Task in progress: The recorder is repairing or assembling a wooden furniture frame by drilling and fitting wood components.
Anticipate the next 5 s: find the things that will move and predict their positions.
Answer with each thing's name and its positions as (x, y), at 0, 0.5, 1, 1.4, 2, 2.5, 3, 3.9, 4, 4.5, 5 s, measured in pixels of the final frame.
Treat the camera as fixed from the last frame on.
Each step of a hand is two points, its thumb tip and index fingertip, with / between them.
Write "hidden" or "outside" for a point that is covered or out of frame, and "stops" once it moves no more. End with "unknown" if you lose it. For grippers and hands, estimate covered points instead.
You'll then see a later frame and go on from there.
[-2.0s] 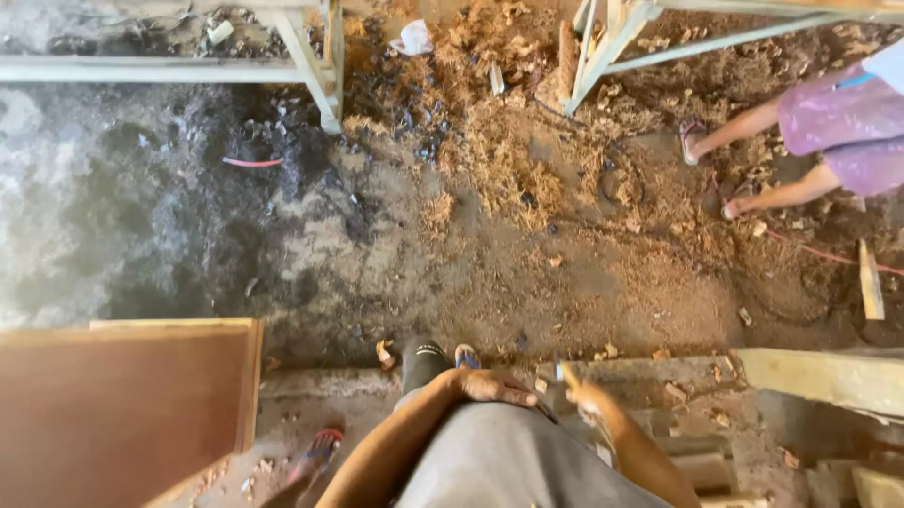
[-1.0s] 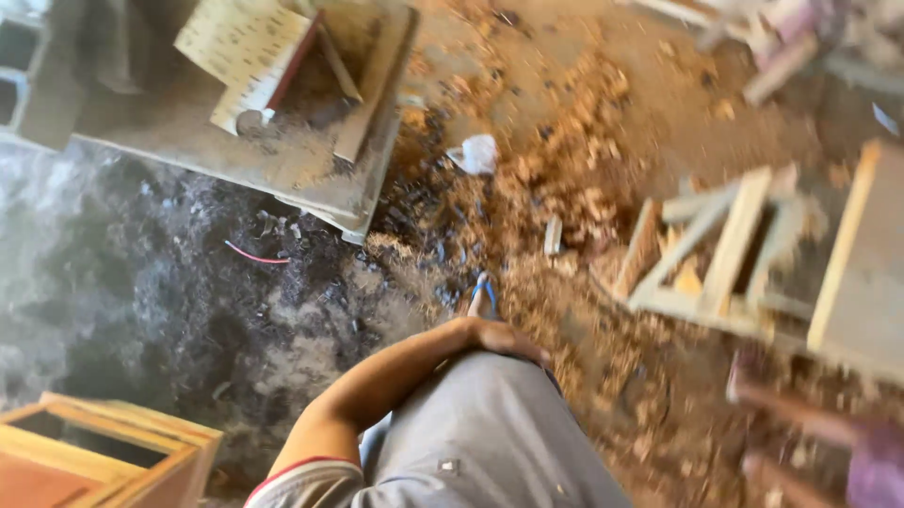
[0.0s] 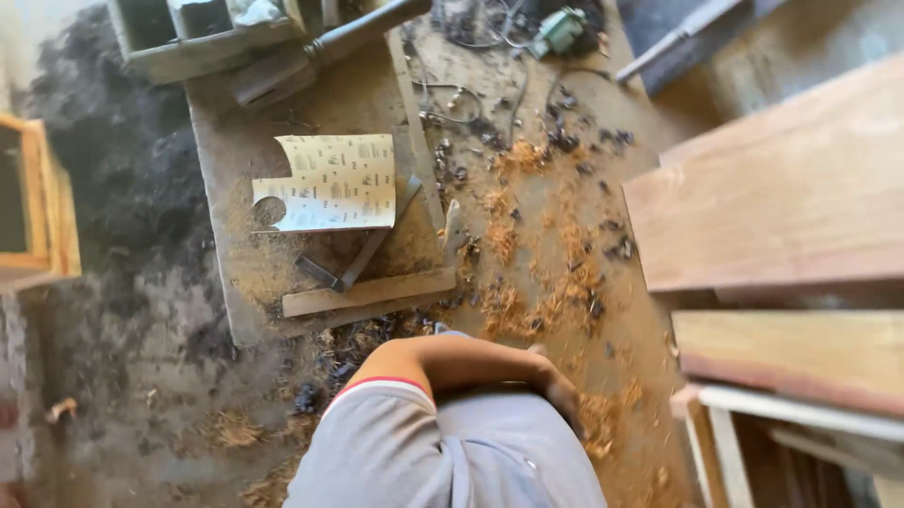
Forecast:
claw hammer with wooden handle: hidden hidden (673, 32) outside outside outside outside outside stops
left hand: (584, 440)/(572, 447) (661, 232)/(650, 248) (628, 24)/(619, 52) outside outside outside outside outside outside outside outside

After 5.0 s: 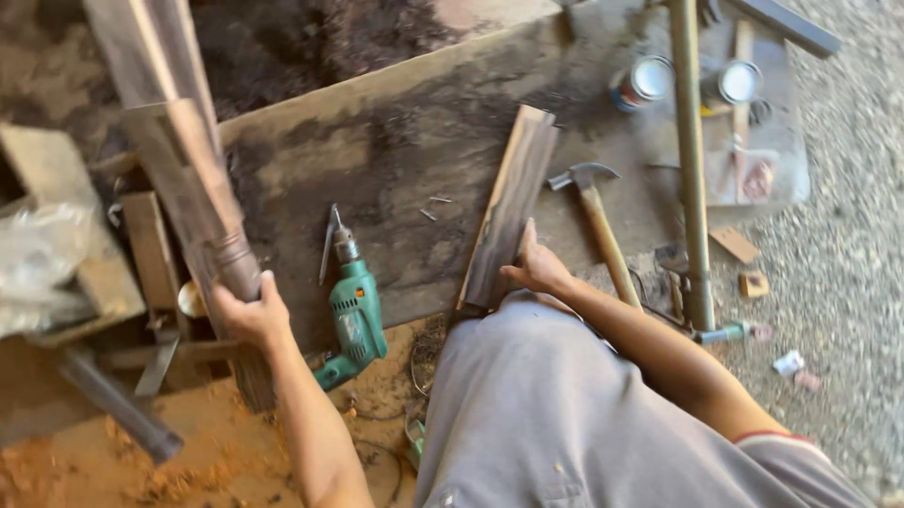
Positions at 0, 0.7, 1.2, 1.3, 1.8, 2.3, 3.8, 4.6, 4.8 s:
short dark wooden rail with tenons: (508, 209) (505, 206) (505, 206) (505, 206) (505, 206) (505, 206) (505, 206) (516, 184) (561, 212)
turned wooden leg with mortise slot: (230, 254) (335, 231) (490, 258) (488, 263) (521, 252) (534, 260) (476, 249) (421, 242) (421, 242)
thin wooden glue stick: (740, 116) (740, 116) (740, 116) (740, 116) (856, 110) (817, 232) (721, 249) (730, 300) (752, 296)
left hand: (269, 273)/(223, 276) (378, 264)/(326, 239) (505, 292)/(475, 268) (503, 293)/(475, 268) (542, 266)/(507, 247) (686, 255)/(689, 229) (494, 256)/(460, 229) (552, 214)/(522, 167) (608, 236)/(623, 178)
right hand: (505, 270)/(537, 219) (681, 185)/(679, 180) (794, 97)/(784, 93) (776, 104)/(748, 101) (848, 120)/(849, 118) (824, 244)/(822, 225) (739, 255)/(722, 236) (744, 290)/(734, 276) (766, 288)/(760, 266)

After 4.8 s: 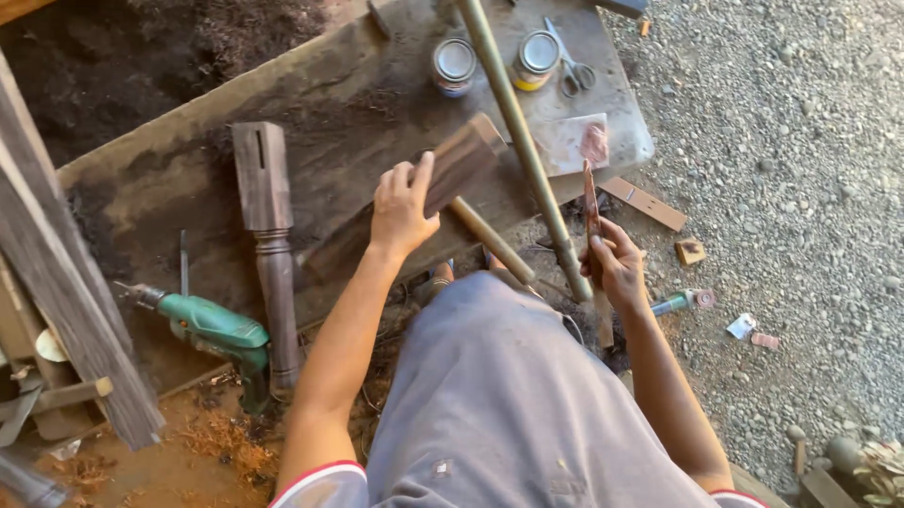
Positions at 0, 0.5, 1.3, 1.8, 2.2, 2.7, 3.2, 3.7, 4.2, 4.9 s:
short dark wooden rail with tenons: (410, 198) (440, 193) stops
thin wooden glue stick: (595, 251) (635, 220) (669, 182) (662, 189) (669, 203) (669, 212) (649, 205) (663, 202) (688, 211) (681, 189)
left hand: (435, 212)/(422, 151) (484, 203)/(511, 164) (483, 209)/(512, 164) (480, 208)/(512, 164) (482, 211)/(512, 164) stops
right hand: (595, 240)/(590, 220) (631, 221)/(621, 202) (623, 190)/(611, 179) (620, 192)/(610, 182) (624, 209)/(607, 197) (622, 218)/(610, 211) (621, 212)/(613, 194) (634, 203)/(620, 189) (641, 212)/(622, 202) (653, 185)/(644, 171)

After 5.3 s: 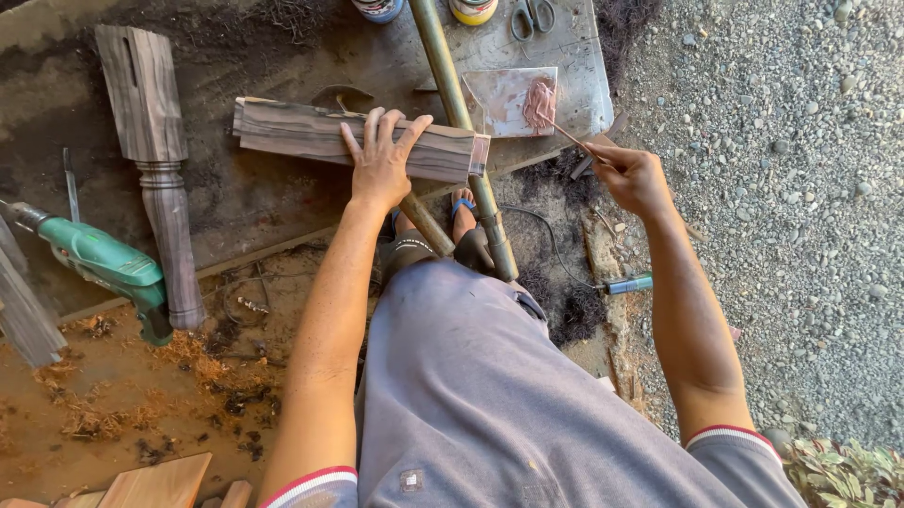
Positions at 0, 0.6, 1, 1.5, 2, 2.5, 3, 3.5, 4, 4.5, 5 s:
short dark wooden rail with tenons: (360, 138) (362, 139) (362, 138) (362, 138) (362, 137) (357, 129) (373, 123) (385, 119) (389, 113) (393, 107) (215, 67)
thin wooden glue stick: (605, 161) (595, 171) (601, 168) (594, 165) (594, 181) (593, 187) (564, 209) (507, 192) (526, 208) (506, 207) (597, 200)
left hand: (396, 169)/(428, 117) (395, 168)/(428, 117) (397, 168)/(428, 117) (396, 168)/(429, 116) (395, 170)/(428, 114) (389, 165)/(431, 109) (397, 158)/(432, 96) (401, 145)/(422, 66) (404, 143)/(418, 64) (415, 129)/(405, 51) (275, 71)/(184, 14)
right hand: (595, 166)/(587, 147) (551, 167)/(536, 149) (554, 159)/(539, 145) (549, 166)/(531, 149) (554, 181)/(528, 171) (560, 182)/(529, 175) (550, 207)/(542, 177) (489, 193)/(493, 153) (517, 213)/(515, 173) (500, 218)/(493, 181) (571, 169)/(571, 147)

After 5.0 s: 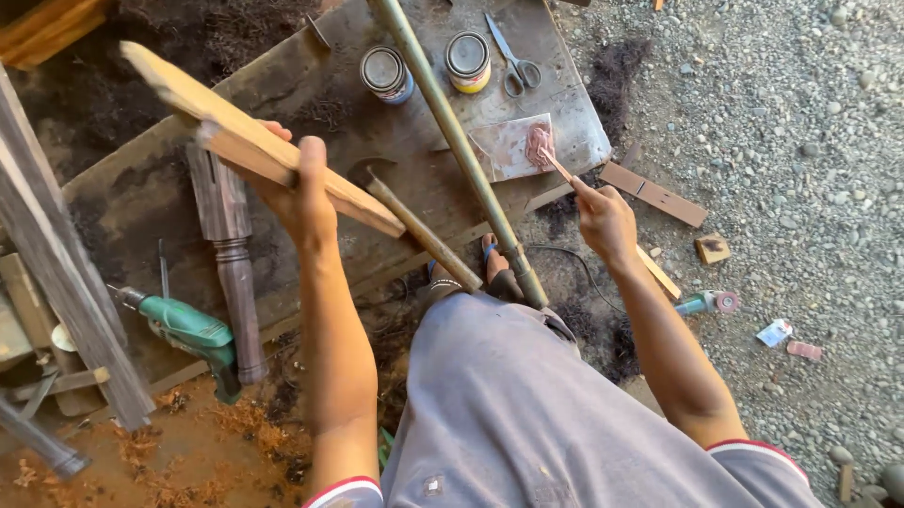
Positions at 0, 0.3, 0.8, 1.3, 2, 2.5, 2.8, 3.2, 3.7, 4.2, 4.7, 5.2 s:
short dark wooden rail with tenons: (275, 158) (355, 135) (412, 142) (444, 140) (454, 147) (461, 142) (452, 142) (460, 147) (455, 135) (442, 141) (437, 151) (434, 148)
thin wooden glue stick: (607, 222) (606, 212) (580, 190) (529, 184) (611, 167) (592, 172) (581, 190) (634, 203) (624, 229) (619, 207) (646, 197) (674, 168)
left hand: (318, 154)/(254, 126) (367, 145)/(296, 123) (435, 150)/(410, 123) (457, 158)/(431, 114) (465, 164)/(444, 119) (470, 161)/(446, 114) (461, 161)/(438, 109) (471, 161)/(450, 115) (465, 151)/(446, 103) (457, 157)/(438, 115) (462, 156)/(445, 127) (457, 164)/(447, 138)
right hand: (578, 198)/(574, 178) (574, 192)/(568, 173) (582, 191)/(571, 169) (518, 196)/(507, 152) (590, 170)/(569, 141) (576, 186)/(554, 151) (578, 209)/(553, 179) (577, 198)/(549, 170) (580, 230)/(552, 200) (571, 197)/(545, 165) (590, 199)/(559, 172) (594, 172)/(569, 151)

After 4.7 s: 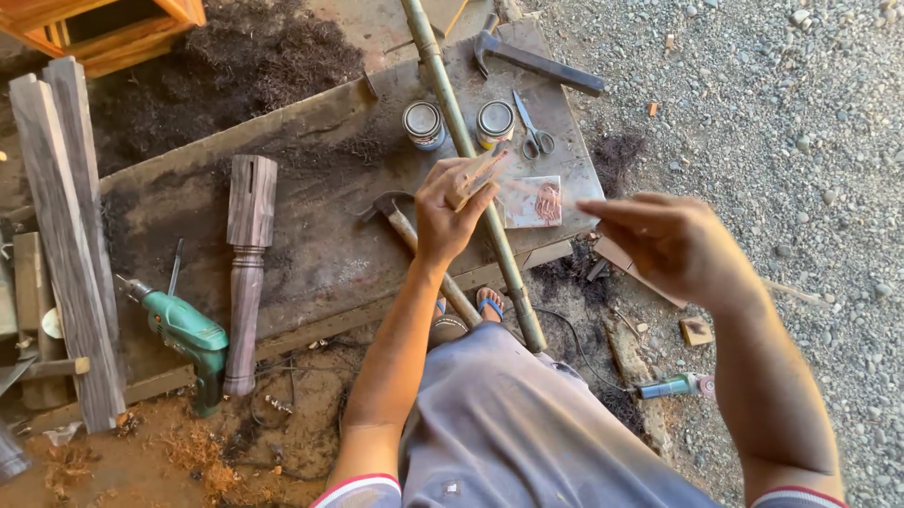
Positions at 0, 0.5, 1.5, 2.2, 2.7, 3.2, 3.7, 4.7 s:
short dark wooden rail with tenons: (473, 181) (469, 179) (408, 207) (421, 232) stops
thin wooden glue stick: (650, 230) (672, 212) (615, 262) (596, 261) (608, 260) (607, 262) (610, 277) (571, 291)
left hand: (493, 188)/(483, 162) (487, 195)/(481, 174) (435, 217)/(422, 207) (434, 232)/(434, 229) stops
right hand: (602, 229)/(579, 203) (606, 211)/(587, 190) (581, 238)/(579, 222) (579, 252)/(567, 245) (563, 253)/(555, 246) (560, 257)/(550, 246) (561, 272)/(549, 263) (555, 286)/(550, 270)

